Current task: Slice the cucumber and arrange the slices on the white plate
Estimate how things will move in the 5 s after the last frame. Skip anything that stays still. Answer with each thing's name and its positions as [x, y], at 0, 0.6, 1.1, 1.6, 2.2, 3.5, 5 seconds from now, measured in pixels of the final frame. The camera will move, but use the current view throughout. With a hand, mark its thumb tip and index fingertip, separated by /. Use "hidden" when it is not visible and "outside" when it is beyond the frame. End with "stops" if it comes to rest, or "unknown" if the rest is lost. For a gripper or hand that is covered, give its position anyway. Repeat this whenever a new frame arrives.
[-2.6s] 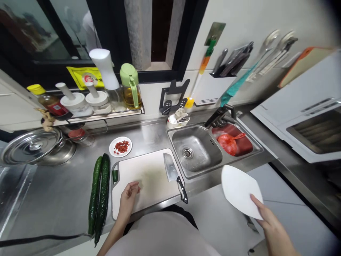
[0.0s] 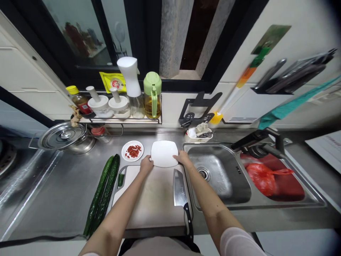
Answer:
black-handled kitchen knife: [182, 199] [182, 199] [182, 196] [181, 195] [180, 195] [158, 190] [150, 192]
short cucumber piece: [121, 180] [121, 180] [121, 178] [121, 177] [143, 190] stops
left hand: [152, 161]/[152, 156] [131, 192]/[132, 187] [121, 182]/[117, 176] [120, 181]/[117, 175] [142, 194]/[143, 186] [143, 195]/[146, 189] [143, 194]/[147, 190]
right hand: [173, 156]/[176, 155] [188, 184]/[188, 184] [183, 202]/[185, 197] [182, 202]/[186, 197] [181, 201]/[186, 200] [165, 202]/[164, 199] [160, 206]/[156, 203]

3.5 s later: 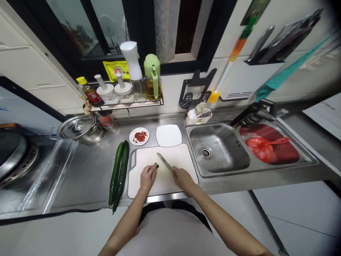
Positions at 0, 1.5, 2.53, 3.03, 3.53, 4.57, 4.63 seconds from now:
black-handled kitchen knife: [167, 165] [160, 167] [159, 164] [158, 163] [158, 163] [169, 167] [169, 168]
left hand: [155, 169]/[157, 164] [155, 169]/[158, 166] [155, 169]/[157, 165] [155, 168]/[157, 164] [155, 168]/[158, 164] [148, 160]/[149, 157] [152, 160]/[153, 156]
right hand: [174, 172]/[173, 171] [170, 176]/[166, 175] [168, 172]/[164, 172] [167, 171]/[164, 171] [167, 170]/[163, 169] [175, 168]/[170, 164] [175, 169]/[171, 164]

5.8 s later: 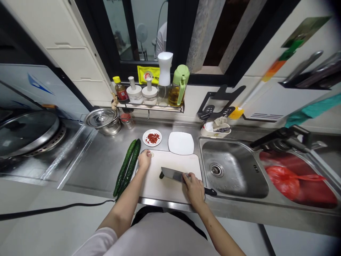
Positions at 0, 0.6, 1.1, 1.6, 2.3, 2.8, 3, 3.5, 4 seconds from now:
black-handled kitchen knife: [180, 177] [179, 176] [180, 176] [176, 170] [169, 171] stops
left hand: [150, 154]/[150, 152] [150, 153]/[150, 151] [149, 153]/[149, 152] [164, 174]/[166, 170] stops
right hand: [187, 181]/[183, 174] [187, 181]/[183, 174] [186, 181]/[184, 175] [180, 177]/[179, 180] [177, 180]/[175, 177] stops

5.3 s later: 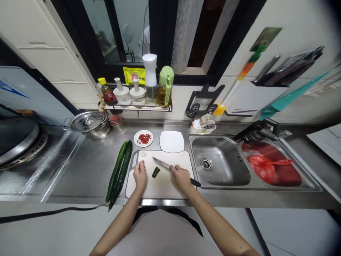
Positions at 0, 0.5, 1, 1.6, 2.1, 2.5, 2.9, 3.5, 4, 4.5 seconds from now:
black-handled kitchen knife: [168, 166] [170, 167] [168, 170] [172, 171] [174, 170] [173, 170] [174, 168] [171, 165] [165, 171] [162, 171]
thin cucumber slice: hidden [160, 162] [160, 167] [151, 159] [146, 154] stops
left hand: [142, 163]/[144, 161] [157, 161]/[157, 156] [159, 166]/[160, 165] [148, 158]/[151, 157] [143, 154]/[145, 152] [142, 154]/[144, 150] [144, 154]/[144, 154] [155, 171]/[156, 167] stops
right hand: [176, 172]/[172, 168] [177, 168]/[170, 162] [175, 169]/[168, 165] [181, 171]/[173, 166] [183, 173]/[176, 167] [182, 172]/[176, 166] [182, 171]/[176, 165] [174, 172]/[174, 174] [170, 176]/[170, 178] [168, 177]/[168, 178]

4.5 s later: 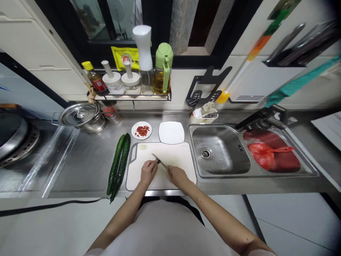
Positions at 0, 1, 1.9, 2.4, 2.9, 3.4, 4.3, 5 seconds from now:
black-handled kitchen knife: [163, 164] [161, 163] [160, 160] [161, 160] [160, 159] [157, 158] [166, 157] [168, 160]
thin cucumber slice: hidden hidden hidden hidden hidden hidden [156, 155] [143, 147]
left hand: [156, 164]/[158, 160] [157, 164]/[158, 163] [157, 164]/[159, 163] [156, 164]/[159, 162] [157, 163]/[159, 162] [156, 163]/[158, 161] [153, 154]/[153, 149] [142, 146]/[143, 145]
right hand: [169, 170]/[168, 171] [171, 171]/[168, 171] [169, 168]/[166, 169] [169, 167]/[167, 168] [169, 166]/[165, 166] [168, 165]/[165, 164] [173, 158]/[166, 151] [177, 161]/[170, 154]

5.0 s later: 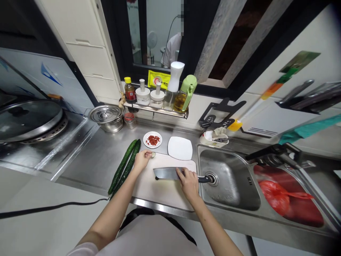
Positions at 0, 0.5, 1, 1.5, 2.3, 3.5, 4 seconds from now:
black-handled kitchen knife: [174, 174] [178, 174] [178, 174] [179, 174] [180, 172] [164, 179] [163, 178]
left hand: [151, 154]/[152, 153] [153, 155]/[154, 155] [152, 154]/[153, 155] [152, 154]/[152, 155] [161, 176]/[161, 171] [158, 177]/[160, 176] [159, 177]/[160, 178]
right hand: [182, 177]/[176, 168] [186, 178]/[182, 171] [186, 178]/[181, 171] [186, 179]/[182, 171] [181, 176]/[180, 181] [170, 188]/[169, 188] [171, 190]/[168, 188]

